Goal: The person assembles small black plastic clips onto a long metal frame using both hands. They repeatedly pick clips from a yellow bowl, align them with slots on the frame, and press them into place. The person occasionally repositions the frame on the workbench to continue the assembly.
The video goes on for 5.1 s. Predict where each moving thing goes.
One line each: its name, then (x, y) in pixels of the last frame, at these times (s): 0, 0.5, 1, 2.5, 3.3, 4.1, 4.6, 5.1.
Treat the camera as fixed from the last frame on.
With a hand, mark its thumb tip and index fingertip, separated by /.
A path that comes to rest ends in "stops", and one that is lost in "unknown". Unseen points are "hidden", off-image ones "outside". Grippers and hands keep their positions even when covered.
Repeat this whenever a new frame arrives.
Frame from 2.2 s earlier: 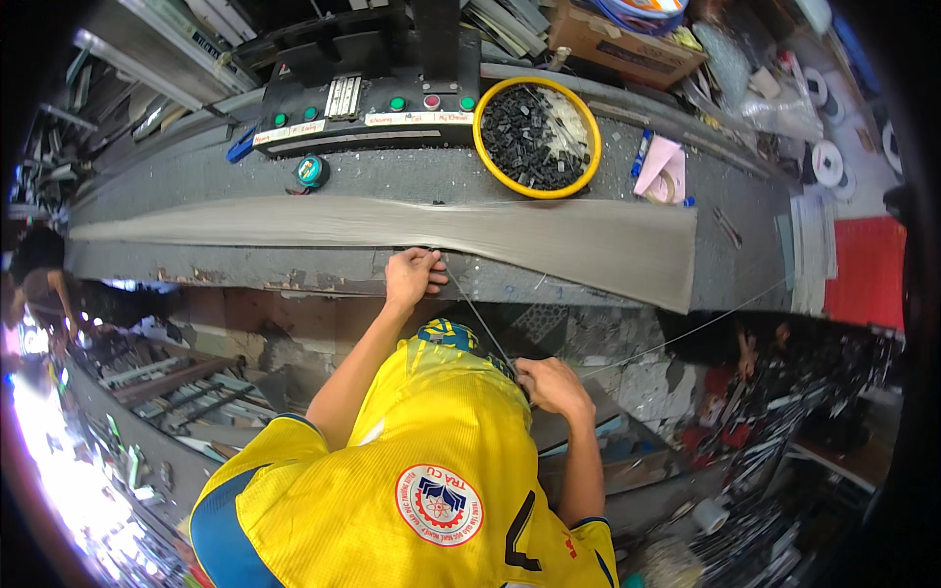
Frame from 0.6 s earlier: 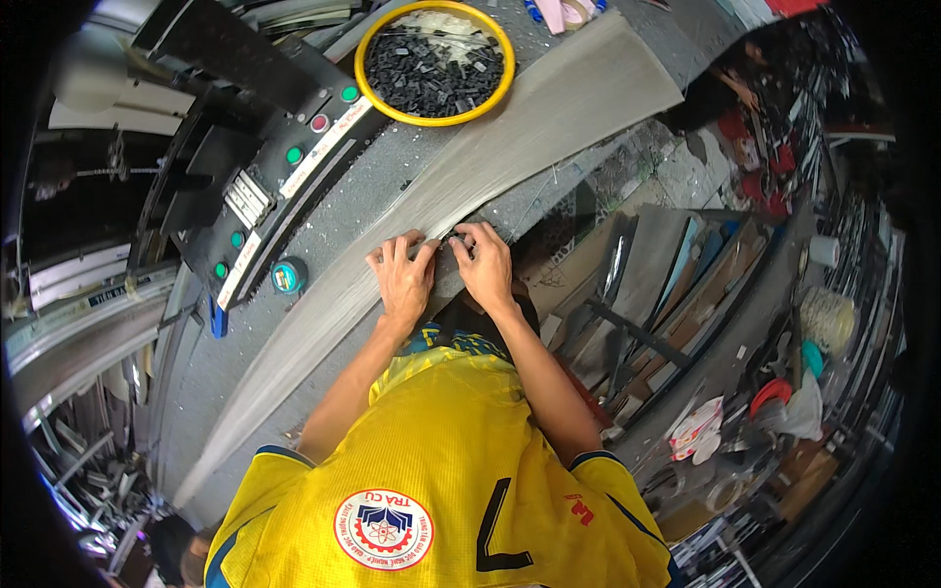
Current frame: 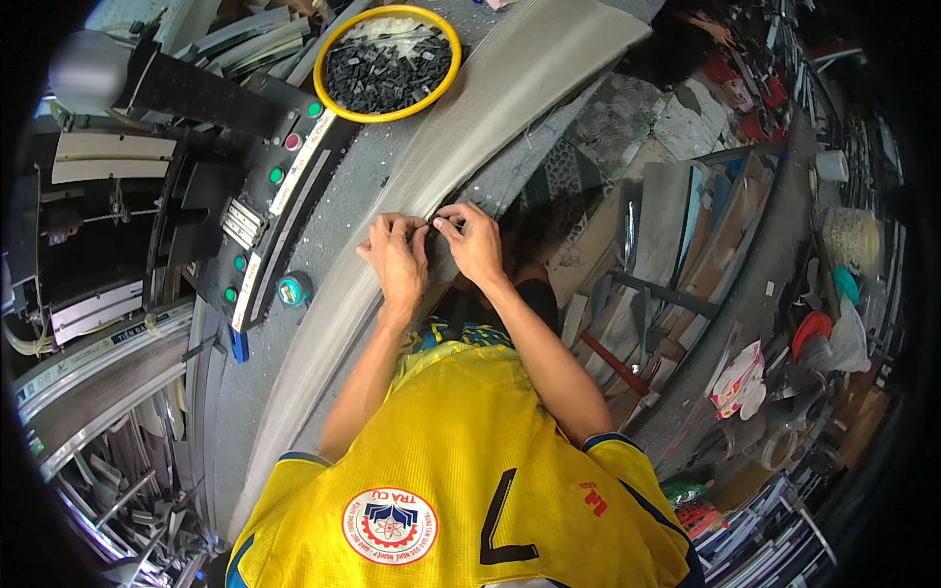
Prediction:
thin cord with long needle: (437, 220) (431, 224) (428, 218) (482, 242) (520, 236) (406, 199) (396, 188) (391, 186)
small black plastic clip: (385, 182) (385, 182) (385, 182) (385, 182) (361, 193) hidden hidden (364, 187)
left hand: (422, 230)/(418, 224) (419, 229)/(413, 223) (421, 223)/(418, 211) (449, 236)/(444, 224) (384, 197)/(383, 194) (385, 200)/(375, 198) (386, 202)/(374, 200) (379, 192)/(373, 182)
right hand: (437, 221)/(443, 214) (429, 225)/(434, 224) (427, 221)/(433, 221) (493, 239)/(507, 242) (525, 214)/(534, 215) (413, 200)/(415, 195) (393, 179)/(398, 183) (388, 178)/(394, 186)

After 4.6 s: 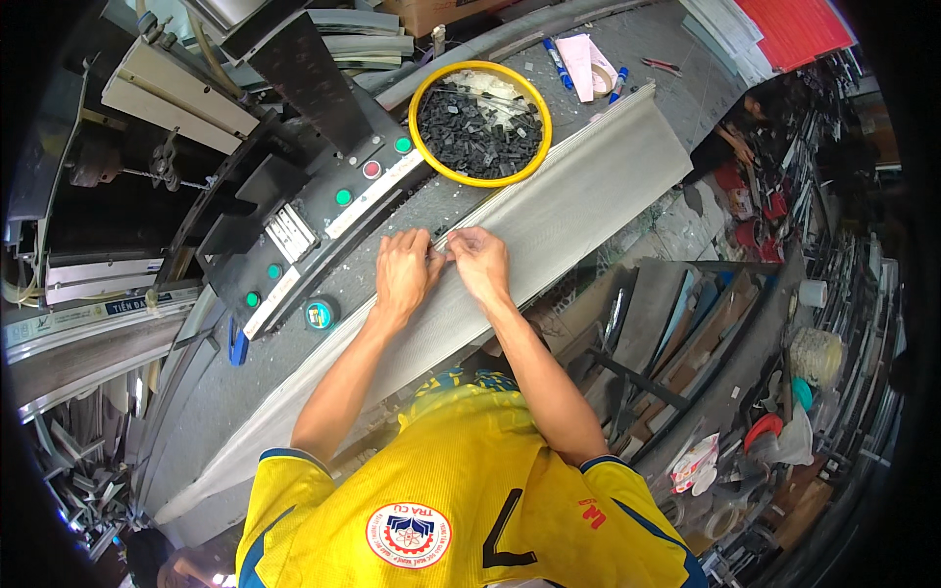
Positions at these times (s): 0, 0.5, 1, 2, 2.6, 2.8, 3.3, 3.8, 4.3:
long gray pleated mesh strip: (407, 326) (409, 327) (400, 323) (420, 305) (422, 307) (419, 314) (402, 314) (427, 294) (466, 281)
thin cord with long needle: (447, 243) (444, 239) (445, 240) (571, 240) (563, 246) (560, 268) (603, 290) (673, 197) (683, 170)
left hand: (436, 255)/(426, 249) (435, 245)/(430, 233) (437, 239)/(436, 235) (428, 236)/(435, 230) (481, 317)/(468, 238) (483, 323)/(470, 241) (456, 295)/(444, 245) (499, 280)/(463, 217) (554, 256)/(526, 183)
right hand: (448, 234)/(449, 238) (444, 232)/(445, 240) (444, 236)/(446, 242) (567, 239)/(577, 242) (565, 243)/(569, 244) (588, 254)/(583, 255) (633, 267)/(631, 268) (672, 183)/(679, 190) (689, 159)/(681, 169)

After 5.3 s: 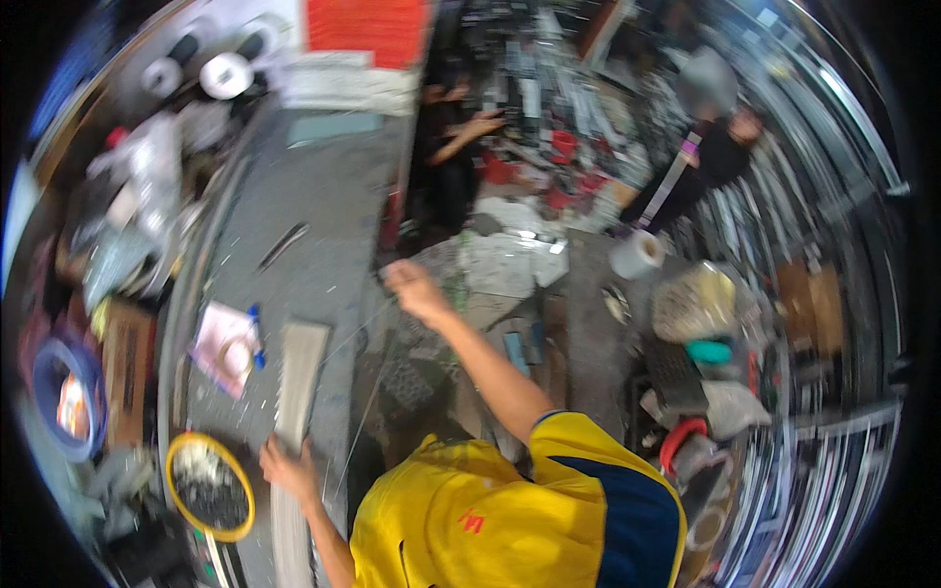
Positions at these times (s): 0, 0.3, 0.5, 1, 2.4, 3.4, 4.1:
long gray pleated mesh strip: (291, 529) (287, 524) (294, 557) (300, 575) (300, 566) outside outside
thin cord with long needle: (387, 282) (379, 264) (372, 251) (350, 241) (385, 268) (420, 422) (427, 540)
left hand: (307, 444)/(271, 434) (303, 442)/(269, 433) (306, 443)/(274, 435) (329, 445)/(277, 428) (327, 444)/(283, 432) (381, 540)/(368, 523) (433, 575)/(433, 563)
right hand: (391, 266)/(389, 279) (379, 248)/(382, 261) (369, 240)/(370, 251) (342, 216)/(340, 233) (385, 276)/(387, 275) (418, 423)/(419, 425) (428, 542)/(427, 549)

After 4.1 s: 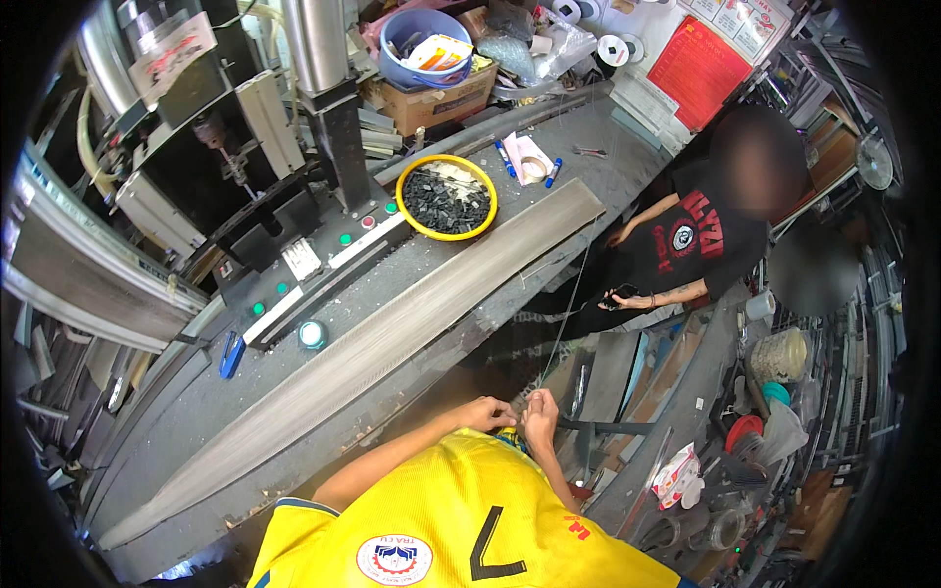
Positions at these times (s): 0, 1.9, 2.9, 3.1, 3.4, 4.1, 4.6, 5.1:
thin cord with long needle: (541, 387) (466, 394) hidden hidden hidden (598, 262) (610, 313) (570, 363)
small black plastic clip: hidden (475, 225) (499, 203) (501, 245) (502, 312) hidden hidden hidden
left hand: (514, 424)/(515, 419) (447, 415)/(443, 414) (389, 416)/(389, 419) (389, 425)/(385, 427) (367, 445)/(358, 449) (360, 471)/(351, 473) (356, 476)/(348, 476) (362, 476)/(357, 471)
right hand: (534, 393)/(526, 400) (473, 234)/(477, 226) (505, 195)/(502, 192) (512, 231)/(509, 229) (499, 317)/(505, 311) (612, 242)/(612, 245) (605, 327)/(604, 332) (572, 374)/(575, 379)

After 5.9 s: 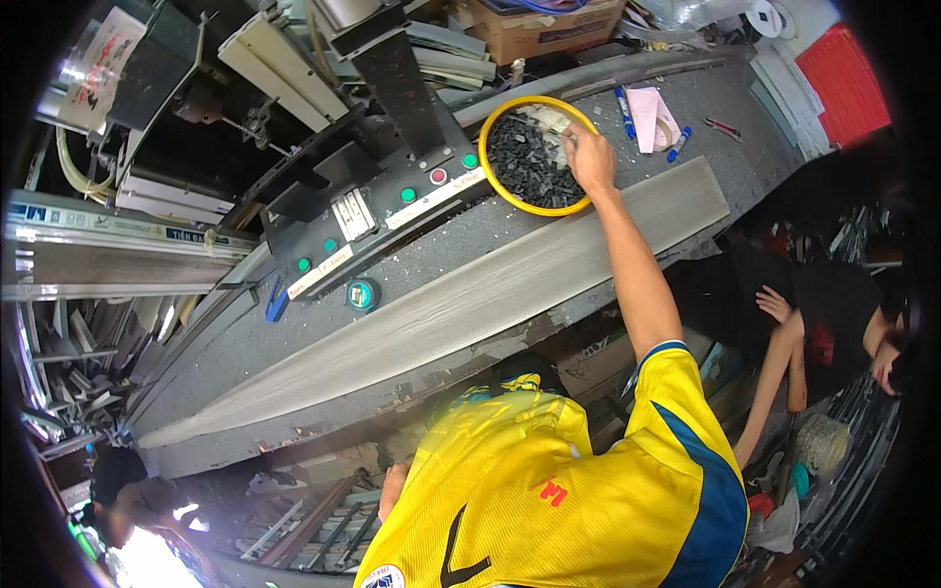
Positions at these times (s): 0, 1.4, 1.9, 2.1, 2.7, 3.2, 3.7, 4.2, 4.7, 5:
long gray pleated mesh strip: (426, 316) (426, 316) (426, 316) (426, 316) (426, 316) (392, 287) (393, 303) (387, 316) (385, 322) (381, 326)
thin cord with long needle: hidden (343, 421) (319, 440) (317, 440) (334, 472) (380, 442) (347, 392) (349, 385) (349, 389) (340, 396)
left hand: (421, 474)/(416, 472) (322, 419)/(333, 411) (311, 437)/(317, 435) (313, 443)/(321, 440) (337, 479)/(333, 473) (326, 386)/(290, 339) (315, 375)/(300, 330) (312, 380)/(301, 338) stops
right hand: (563, 138)/(565, 133) (349, 420)/(356, 419) (325, 449)/(332, 452) (325, 457)/(331, 461) (333, 473)/(342, 471) (403, 460)/(401, 458) (374, 418)/(375, 414) (375, 409)/(377, 406) (372, 415)/(375, 412) (353, 424)/(358, 423)

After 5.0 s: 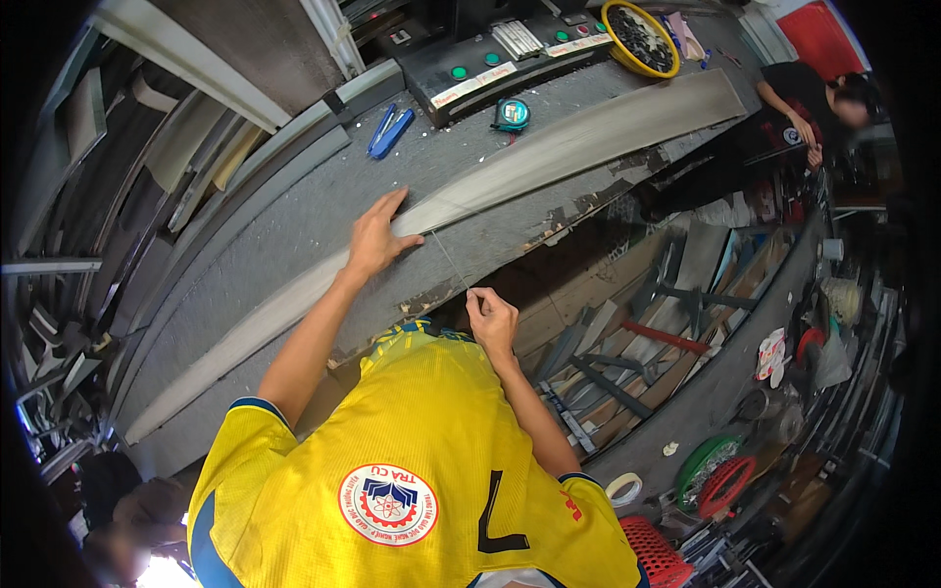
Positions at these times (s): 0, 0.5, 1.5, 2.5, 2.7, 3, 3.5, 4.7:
thin cord with long needle: (450, 260) (467, 248) (457, 276) (504, 275) (502, 273) (490, 271) (456, 270) (466, 271)
left hand: (417, 239)/(405, 188) (436, 236)/(413, 188) (448, 295)/(451, 286) (453, 256)/(454, 241) (458, 251)/(463, 238) (461, 248)/(471, 244) (419, 251)/(452, 248) (451, 269)/(455, 259)
right hand: (470, 292)/(474, 291) (477, 276)/(487, 281) (478, 270)/(475, 250) (512, 276)/(514, 287) (516, 278)/(519, 286) (502, 279)/(510, 285) (461, 273)/(476, 278) (466, 268)/(470, 273)

